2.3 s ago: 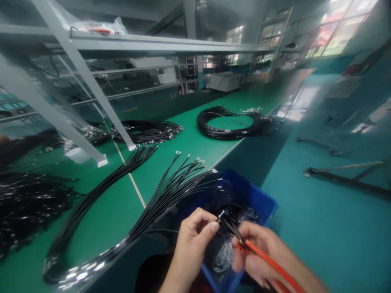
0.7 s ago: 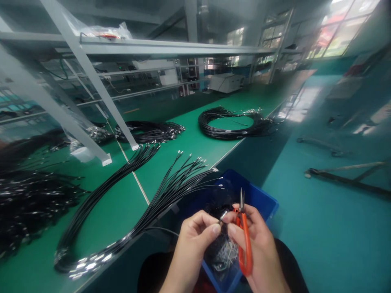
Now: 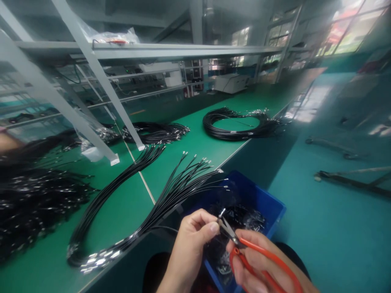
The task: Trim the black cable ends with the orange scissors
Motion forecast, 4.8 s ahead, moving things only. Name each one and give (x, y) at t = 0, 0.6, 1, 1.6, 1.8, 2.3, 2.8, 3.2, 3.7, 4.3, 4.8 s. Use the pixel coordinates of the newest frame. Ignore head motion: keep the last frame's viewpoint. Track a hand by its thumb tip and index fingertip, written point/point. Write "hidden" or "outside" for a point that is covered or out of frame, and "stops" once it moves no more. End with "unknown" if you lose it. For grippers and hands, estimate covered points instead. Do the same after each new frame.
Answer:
orange-handled scissors: (252, 243) (254, 253) (253, 253) (269, 243) (270, 245) (295, 227) (279, 240) (267, 231) (265, 229) (251, 232) (251, 232)
black cable: (167, 228) (169, 226) (170, 225) (178, 231) hidden hidden hidden hidden hidden hidden hidden
black cable: hidden hidden hidden hidden hidden (207, 199) (183, 227) (182, 230) (179, 229) (178, 224) (175, 225)
left hand: (220, 225)/(217, 228) (225, 226)/(220, 231) (225, 226)/(221, 233) (242, 269)/(241, 264) (192, 220)/(195, 216) (193, 206)/(194, 200) (245, 233)/(252, 238) (242, 235)/(244, 243) (240, 231)/(239, 242) (236, 224)/(235, 227) (230, 220)/(227, 226)

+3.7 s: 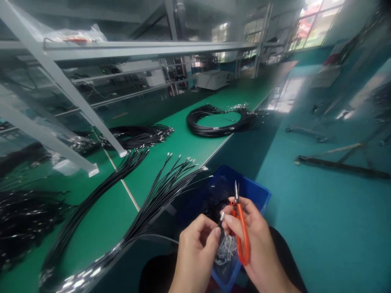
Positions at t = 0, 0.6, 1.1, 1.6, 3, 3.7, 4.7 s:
orange-handled scissors: (241, 221) (228, 227) (228, 227) (226, 224) (225, 243) (223, 246) (226, 244)
black cable: (159, 236) (158, 232) (154, 233) (146, 234) (148, 233) (154, 229) (155, 229)
left hand: (221, 227)/(220, 238) (215, 221)/(215, 224) (209, 219)/(207, 225) (199, 221)/(207, 220) (201, 215)/(201, 218) (207, 216)/(206, 217) (207, 216)/(209, 221)
right hand: (224, 214)/(231, 201) (213, 220)/(220, 206) (216, 218)/(218, 208) (216, 214)/(218, 209) (217, 233)/(219, 218) (203, 235)/(206, 235) (209, 235)/(210, 237)

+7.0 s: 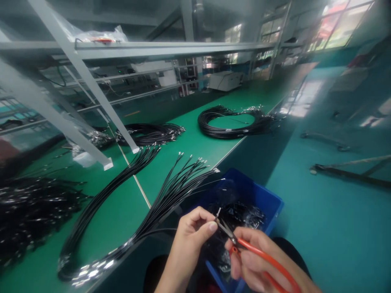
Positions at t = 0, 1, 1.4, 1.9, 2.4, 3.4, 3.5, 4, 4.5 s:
orange-handled scissors: (250, 254) (250, 253) (240, 223) (240, 228) (238, 235) (245, 250) (245, 250) (243, 249) (246, 258)
left hand: (218, 223)/(216, 227) (215, 223)/(216, 228) (225, 228)/(223, 235) (223, 226)/(220, 235) (224, 228)/(225, 238) (210, 223)/(211, 228) (211, 224)/(211, 229) (211, 223)/(211, 229) (210, 221)/(212, 228)
right hand: (240, 263)/(234, 255) (235, 253)/(229, 243) (224, 217)/(230, 204) (224, 221)/(229, 206) (228, 220)/(233, 209) (237, 270)/(222, 251) (238, 266)/(223, 249) (230, 254)/(223, 245) (229, 268)/(227, 252)

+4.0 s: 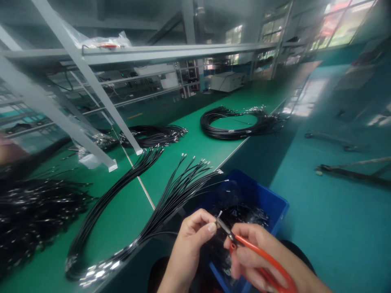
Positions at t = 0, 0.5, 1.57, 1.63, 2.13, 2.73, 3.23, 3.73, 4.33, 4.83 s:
orange-handled scissors: (249, 251) (252, 260) (253, 249) (253, 249) (264, 260) (278, 240) (281, 228) (280, 241) (270, 233) (256, 237)
black cable: hidden hidden hidden hidden hidden hidden (216, 207) (176, 238) (179, 235) (177, 229)
left hand: (216, 225)/(216, 231) (215, 222)/(216, 230) (217, 222)/(218, 230) (217, 222)/(219, 230) (223, 228)/(226, 235) (166, 218)/(167, 220) (199, 209)/(201, 202) (249, 237)/(250, 240) (242, 233)/(242, 245) (241, 227)/(236, 231)
right hand: (236, 255)/(228, 247) (235, 270)/(232, 253) (238, 253)/(231, 249) (238, 254)/(232, 248) (243, 278)/(241, 258) (262, 235)/(253, 222) (259, 211)/(259, 205) (256, 223)/(260, 211) (249, 217)/(256, 208) (237, 224)/(245, 214)

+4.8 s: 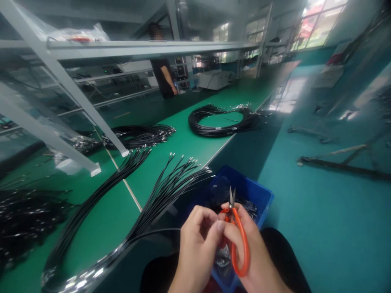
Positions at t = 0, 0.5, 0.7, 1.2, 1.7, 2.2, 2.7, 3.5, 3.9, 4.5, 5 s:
orange-handled scissors: (236, 230) (236, 228) (235, 226) (236, 225) (240, 232) (228, 240) (229, 246) (230, 247) (229, 243) (245, 244) (234, 240)
black cable: (160, 230) (157, 235) (152, 235) (153, 234) (153, 237) (150, 237) (154, 232) (156, 228) (158, 224) (155, 228) (154, 229)
left hand: (222, 222)/(218, 226) (219, 222)/(215, 224) (206, 215)/(207, 217) (215, 225)/(216, 230) (214, 223)/(212, 231) (205, 214)/(204, 219) (211, 215)/(209, 216) (207, 213)/(211, 212) (208, 212)/(213, 214) (208, 212)/(212, 216) (209, 215)/(211, 219)
right hand: (219, 219)/(226, 209) (222, 220)/(222, 210) (222, 216)/(223, 207) (222, 212)/(222, 206) (223, 216)/(232, 204) (225, 231)/(222, 221) (210, 236)/(209, 235) (214, 240)/(212, 240) (213, 233)/(213, 236) (234, 243)/(224, 237) (221, 233)/(217, 236)

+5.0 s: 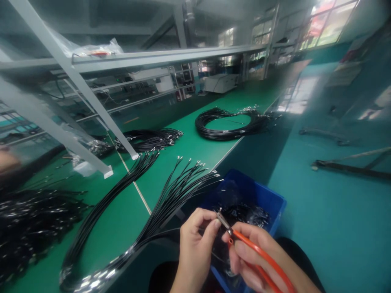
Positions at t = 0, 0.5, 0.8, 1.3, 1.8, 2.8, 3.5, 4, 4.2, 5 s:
orange-handled scissors: (246, 247) (245, 245) (244, 258) (254, 232) (250, 233) (247, 233) (241, 251) (244, 251) stops
black cable: (165, 231) (166, 229) (165, 231) (174, 229) (174, 226) (174, 225) (162, 232) (156, 235) (157, 234) (159, 232)
left hand: (219, 220)/(222, 225) (219, 219)/(223, 224) (218, 218)/(221, 221) (227, 227)/(229, 236) (224, 227)/(228, 236) (224, 224)/(228, 236) (214, 219)/(214, 226) (211, 220)/(210, 224) (212, 220)/(211, 224) (213, 223)/(213, 227)
right hand: (233, 239)/(228, 243) (230, 238)/(226, 237) (229, 265)/(232, 250) (233, 218)/(241, 205) (230, 219)/(240, 208) (229, 219)/(239, 208) (227, 239)/(231, 222) (236, 255)/(226, 252) (232, 248)/(225, 250) (226, 251)/(225, 247)

